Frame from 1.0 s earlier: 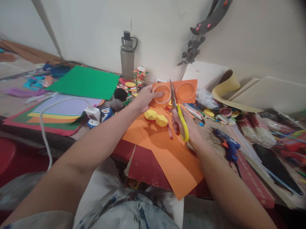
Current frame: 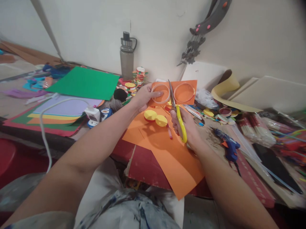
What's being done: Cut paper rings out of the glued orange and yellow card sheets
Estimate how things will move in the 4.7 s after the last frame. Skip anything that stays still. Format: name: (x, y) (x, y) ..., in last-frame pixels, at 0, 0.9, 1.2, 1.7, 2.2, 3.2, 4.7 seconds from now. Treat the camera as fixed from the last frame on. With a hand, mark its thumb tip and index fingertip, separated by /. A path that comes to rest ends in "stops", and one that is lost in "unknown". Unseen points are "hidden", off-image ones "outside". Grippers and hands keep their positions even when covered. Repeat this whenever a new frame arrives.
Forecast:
white ring on orange card: (184, 93) (184, 97) (184, 97) (180, 100) hidden hidden hidden
left hand: (169, 95)/(163, 90) (169, 96)/(164, 90) (168, 94)/(165, 86) (166, 99)/(163, 92) (163, 94)/(158, 89) (168, 94)/(161, 88) (168, 96)/(160, 89)
right hand: (168, 109)/(172, 116) (166, 109)/(171, 114) (166, 109)/(170, 115) (162, 111)/(171, 119) (166, 107)/(171, 114) stops

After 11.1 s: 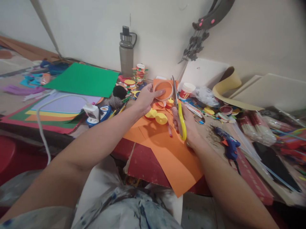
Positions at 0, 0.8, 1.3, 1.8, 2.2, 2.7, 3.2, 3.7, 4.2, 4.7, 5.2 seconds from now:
left hand: (169, 90)/(163, 86) (162, 84)/(156, 84) (167, 91)/(161, 90) (171, 92)/(163, 91) (169, 91)/(163, 89) (168, 88)/(161, 87) (170, 90)/(162, 88) (168, 90)/(161, 86) (171, 91)/(164, 88) (169, 90)/(163, 89) (171, 93)/(163, 88)

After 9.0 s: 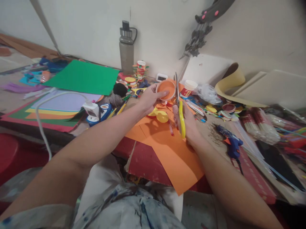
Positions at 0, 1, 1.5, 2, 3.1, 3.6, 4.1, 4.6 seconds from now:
left hand: (174, 91)/(165, 87) (170, 87)/(162, 84) (175, 91)/(166, 85) (171, 89)/(164, 84) (171, 90)/(165, 84) (167, 86)/(162, 81) (174, 90)/(166, 85) (172, 88)/(165, 83)

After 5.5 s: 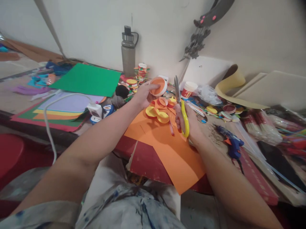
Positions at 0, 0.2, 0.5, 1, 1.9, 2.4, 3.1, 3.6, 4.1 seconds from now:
yellow-handled scissors: (181, 106) (181, 106) (163, 123) (156, 136) stops
white ring on orange card: (158, 86) (154, 83) (140, 72) (151, 84) (153, 87) (155, 89) (165, 94) (171, 102) (176, 102)
yellow card disc with rim: (163, 117) (163, 117) (163, 117) (163, 117) (163, 117) (163, 117) (177, 102) (173, 103) (176, 104)
left hand: (163, 86)/(160, 83) (156, 81)/(154, 78) (142, 66)/(138, 69) (152, 82)/(147, 81) (155, 88)/(152, 84) (156, 84)/(156, 83) (165, 80)/(165, 88) (176, 90)/(178, 96) (180, 109)/(181, 101)
right hand: (171, 103)/(174, 112) (171, 105)/(176, 112) (159, 131)/(161, 127) (163, 122)/(163, 120) unknown

